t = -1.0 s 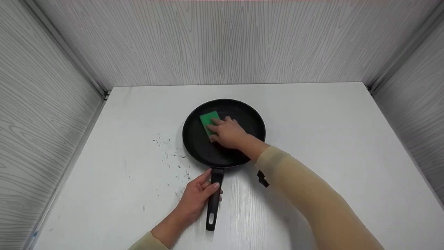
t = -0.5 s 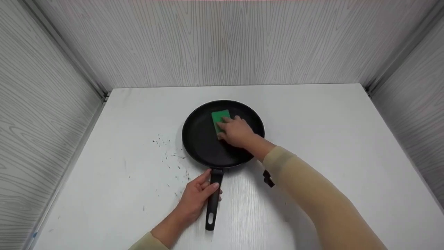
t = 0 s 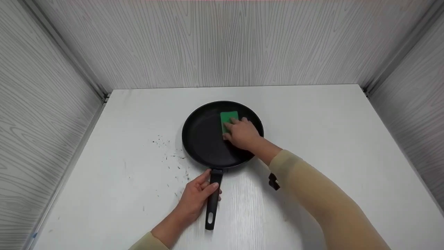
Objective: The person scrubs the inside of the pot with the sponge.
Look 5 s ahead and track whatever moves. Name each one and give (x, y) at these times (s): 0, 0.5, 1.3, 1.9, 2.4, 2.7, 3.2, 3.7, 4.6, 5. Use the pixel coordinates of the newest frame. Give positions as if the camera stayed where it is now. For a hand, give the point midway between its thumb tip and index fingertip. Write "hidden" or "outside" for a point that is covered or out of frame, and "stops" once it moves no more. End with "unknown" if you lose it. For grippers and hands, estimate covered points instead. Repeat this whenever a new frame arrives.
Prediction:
green and yellow sponge: (230, 124) (236, 126) (243, 131) (244, 136) (241, 139) (238, 141) (228, 143) (222, 143) (233, 128) (258, 118)
right hand: (221, 125) (227, 127) (233, 134) (234, 140) (234, 148) (229, 149) (221, 149) (217, 149) (232, 134) (256, 123)

